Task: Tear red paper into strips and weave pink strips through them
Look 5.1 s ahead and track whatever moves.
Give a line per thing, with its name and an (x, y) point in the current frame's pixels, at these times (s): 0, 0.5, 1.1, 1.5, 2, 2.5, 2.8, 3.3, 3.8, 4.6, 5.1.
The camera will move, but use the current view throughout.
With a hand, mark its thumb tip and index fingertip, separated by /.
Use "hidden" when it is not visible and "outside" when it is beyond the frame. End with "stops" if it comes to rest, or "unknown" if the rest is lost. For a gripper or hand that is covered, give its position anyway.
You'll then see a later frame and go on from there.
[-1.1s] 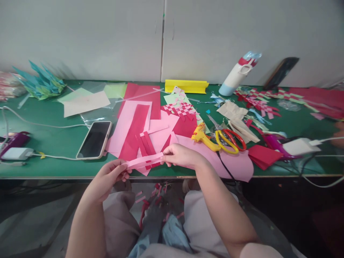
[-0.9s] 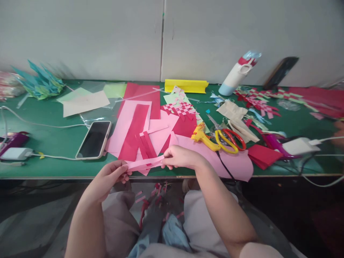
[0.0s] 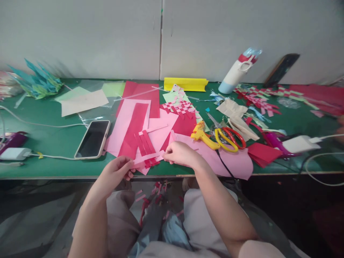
pink paper strip: (147, 157) (147, 156) (150, 155) (143, 152) (141, 154) (138, 163) (142, 161) (146, 158) (149, 157) (148, 159) (154, 156)
left hand: (136, 161)/(134, 166) (133, 161)/(132, 162) (150, 153)/(149, 153) (140, 152)/(139, 156) (136, 155)/(135, 159) (130, 161)/(126, 166) (136, 157)/(133, 163) (142, 155)/(141, 160) (142, 154)/(142, 156) (141, 156)/(142, 155) (152, 156)/(153, 157)
right hand: (165, 157)/(168, 163) (165, 156)/(169, 160) (162, 155)/(167, 161) (161, 156)/(168, 162) (160, 160)/(163, 165) (160, 159)/(165, 165) (160, 159)/(165, 165) (161, 158)/(160, 151) (158, 157)/(158, 156) (161, 153)/(165, 157) (162, 150)/(165, 154)

